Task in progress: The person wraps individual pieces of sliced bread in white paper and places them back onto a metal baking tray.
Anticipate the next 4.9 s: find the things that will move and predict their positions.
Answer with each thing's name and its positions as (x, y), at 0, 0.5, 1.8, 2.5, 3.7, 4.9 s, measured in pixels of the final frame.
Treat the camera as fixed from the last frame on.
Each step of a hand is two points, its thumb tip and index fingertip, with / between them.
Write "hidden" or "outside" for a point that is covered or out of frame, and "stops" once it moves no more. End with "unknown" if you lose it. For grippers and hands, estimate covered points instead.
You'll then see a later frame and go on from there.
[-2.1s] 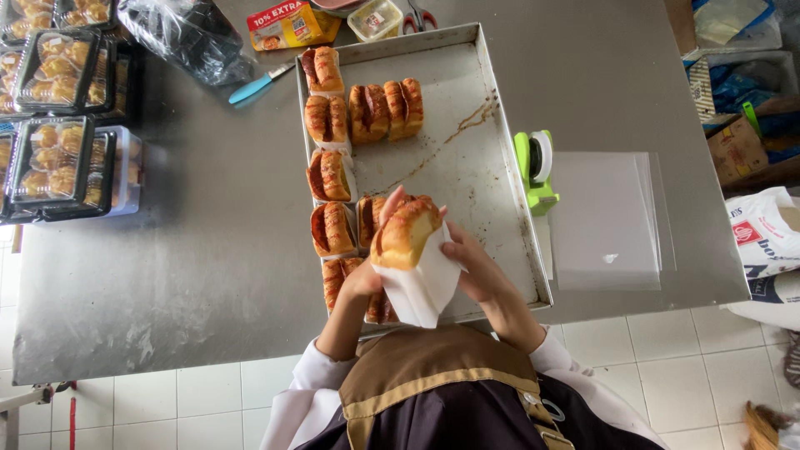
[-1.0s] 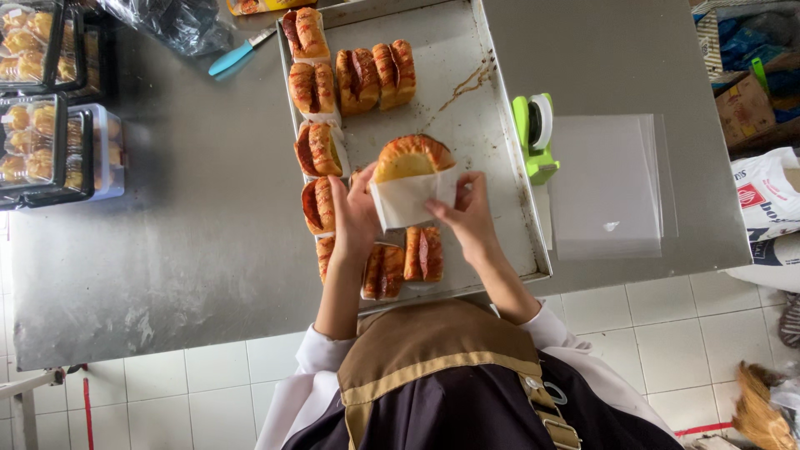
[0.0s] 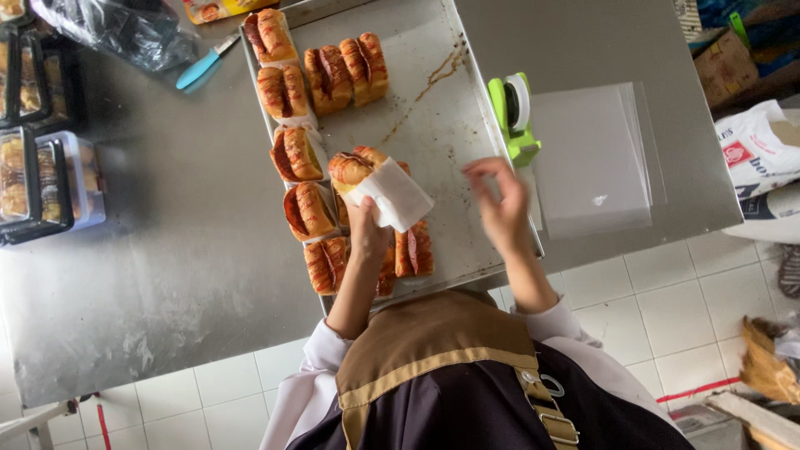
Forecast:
sausage-filled bread slice: (359, 172) (351, 173) (289, 183) (286, 199) (316, 181) (431, 188)
white paper wrapper: (394, 195) (390, 196) (344, 172) (343, 174) (365, 179) (431, 215)
left hand: (367, 201)/(368, 164) (361, 200)/(341, 172) (333, 187)/(250, 194) (337, 183)/(241, 216) (345, 185)/(273, 188) (376, 195)/(332, 165)
right hand: (472, 176)/(470, 175) (523, 131)/(524, 136) (468, 155)/(472, 153) (361, 201)/(354, 210) (379, 210)/(382, 179) (441, 192)/(425, 139)

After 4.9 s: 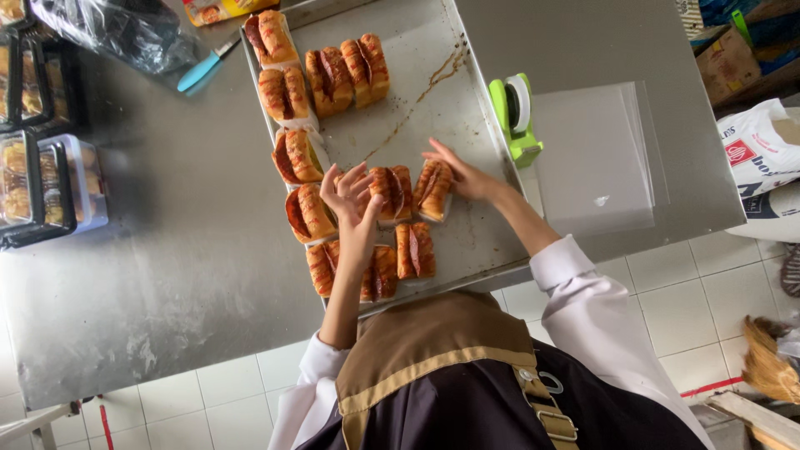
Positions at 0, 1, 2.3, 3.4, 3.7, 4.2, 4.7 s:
white paper wrapper: hidden hidden hidden (547, 171) (551, 149) (431, 202) (386, 204)
left hand: (379, 194)/(335, 164) (348, 196)/(317, 176) (356, 205)/(329, 183) (362, 203)/(343, 181) (372, 199)/(360, 178) (414, 201)/(419, 193) (400, 207)/(388, 203)
right hand: (443, 191)/(428, 138) (542, 199)/(541, 178) (519, 206)/(526, 176) (565, 177)/(570, 176) (567, 168)/(573, 171) (455, 188)/(455, 183) (413, 203)/(415, 196)

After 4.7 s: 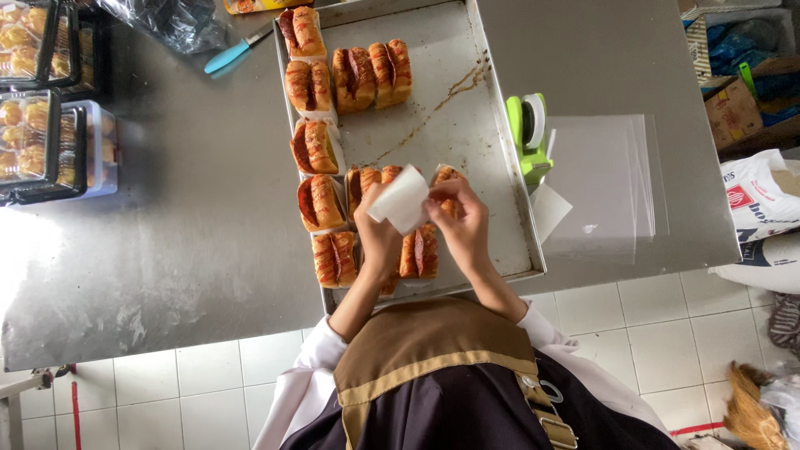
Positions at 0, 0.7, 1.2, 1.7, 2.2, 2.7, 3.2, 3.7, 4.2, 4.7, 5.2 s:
sausage-filled bread slice: (390, 71) (390, 71) (390, 71) (388, 69) (392, 62) (416, 60) (366, 113) (364, 135) (382, 129) (375, 161) (379, 176)
white paper wrapper: (401, 200) (366, 194) (286, 206) (295, 204) (283, 207) (301, 188) (332, 171) (310, 180) (333, 176) (309, 179) (319, 173)
left hand: (415, 205)/(404, 199) (337, 206)/(345, 189) (304, 206)/(305, 203) (308, 208)/(306, 210) (295, 210)/(294, 211) (306, 197)/(308, 188) (323, 186)/(333, 169) (287, 180)/(305, 157) (313, 186)/(331, 179) (295, 186)/(300, 164) (294, 175)/(308, 156)
right hand: (428, 202)/(430, 196) (385, 202)/(375, 187) (402, 102)/(418, 73) (382, 102)/(419, 53) (391, 94)/(423, 48) (425, 75)/(468, 57) (397, 145)/(421, 96) (383, 168)/(390, 131) (400, 163)/(400, 133) (384, 205)/(411, 148) (380, 224)/(430, 149)

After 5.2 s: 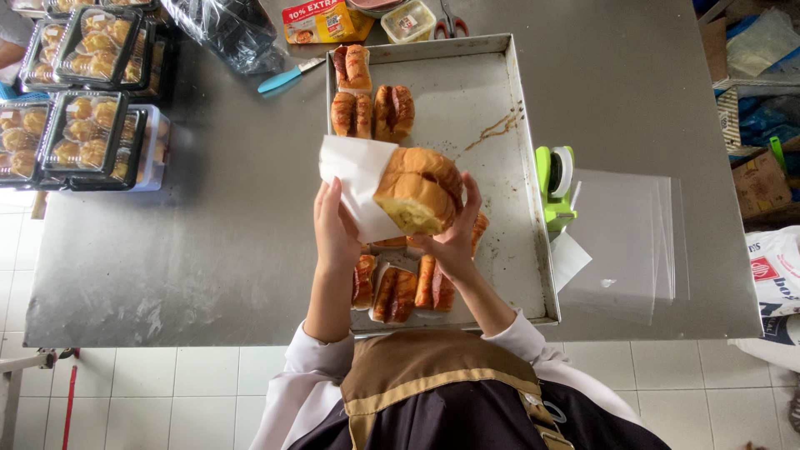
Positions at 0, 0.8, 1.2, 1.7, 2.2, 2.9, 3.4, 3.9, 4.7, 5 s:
sausage-filled bread slice: (418, 190) (417, 183) (417, 184) (423, 177) (422, 181) (434, 178) (416, 188) (406, 179) (414, 196) (407, 198)
white paper wrapper: (359, 183) (370, 206) (373, 208) (379, 207) (384, 206) (401, 216) (422, 235) (431, 217) (442, 222) (437, 226)
left hand: (335, 181)/(350, 166) (382, 214)/(369, 198) (353, 205)/(350, 186) (369, 214)/(337, 194) (372, 215)/(348, 198) (409, 215)/(336, 184) (417, 218)/(379, 158) (410, 219)/(372, 172) (439, 242)/(378, 195) (417, 238)/(363, 194)
right hand: (408, 236)/(464, 173) (430, 224)/(460, 162) (432, 222)/(447, 164) (442, 211)/(449, 168) (439, 217)/(452, 164) (459, 206)/(484, 158) (452, 210)/(468, 153) (455, 203)/(440, 176) (472, 192)/(469, 178) (457, 201)/(447, 186)

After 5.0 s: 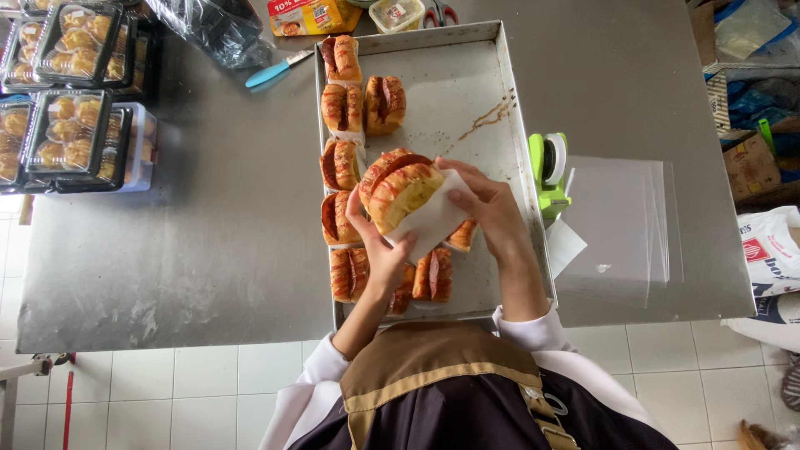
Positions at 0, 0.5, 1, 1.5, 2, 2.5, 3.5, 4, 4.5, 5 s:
sausage-filled bread slice: (400, 190) (408, 213) (392, 206) (406, 208) (402, 239) (378, 209) (379, 196) (401, 223) (438, 263) (431, 272)
white paper wrapper: (431, 217) (444, 245) (429, 244) (442, 244) (441, 271) (406, 241) (401, 229) (450, 232) (464, 229) (442, 228)
white paper wrapper: (564, 246) (564, 246) (564, 246) (564, 246) (564, 246) (564, 246) (569, 225) (575, 227) stops
left hand: (411, 230)/(356, 187) (425, 266)/(421, 205) (399, 257)/(403, 209) (405, 259)/(416, 213) (392, 231)/(404, 166) (396, 206)/(402, 172) (389, 205)/(413, 169) (379, 229)/(373, 166) (422, 235)/(381, 225) (421, 251)/(381, 243)
right hand: (452, 192)/(441, 177) (453, 187)/(443, 173) (449, 209)/(442, 207) (452, 199)/(417, 185) (439, 226)/(410, 217) (498, 209)/(486, 212) (554, 220)/(555, 227) (570, 203)/(572, 208) (497, 191)/(504, 201) (442, 214)/(446, 219)

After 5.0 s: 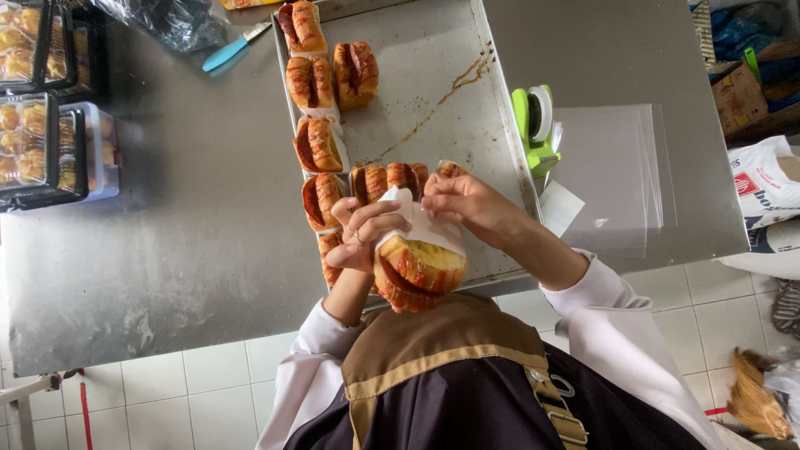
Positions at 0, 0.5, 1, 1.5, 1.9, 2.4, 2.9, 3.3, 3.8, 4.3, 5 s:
sausage-filled bread slice: (418, 270) (422, 274) (411, 272) (368, 250) (417, 231) (511, 229) (464, 236) stops
white paper wrapper: (424, 222) (422, 228) (428, 232) (420, 255) (432, 281) (492, 266) (458, 271) stops
white paper wrapper: (560, 207) (560, 207) (560, 207) (560, 207) (560, 207) (560, 207) (560, 207) (560, 207) (566, 187) (557, 187) (418, 188)
left hand: (408, 242)/(365, 240) (415, 243)/(369, 242) (413, 231)/(366, 233) (423, 226)/(364, 173) (433, 226)/(430, 180) (423, 188)/(400, 160) (398, 191)/(374, 168) (384, 189)/(361, 169) (390, 193)/(367, 171) (402, 199)/(380, 176) (431, 193)/(431, 180)
right hand: (426, 200)/(431, 204) (417, 214)/(437, 224) (418, 230)/(448, 234) (419, 225)/(407, 207) (441, 262)/(428, 207) (514, 248)/(499, 224) (476, 247)/(464, 222) (541, 191)/(560, 178) (547, 206)/(581, 196) (548, 202)/(574, 193) (463, 177)/(457, 175)

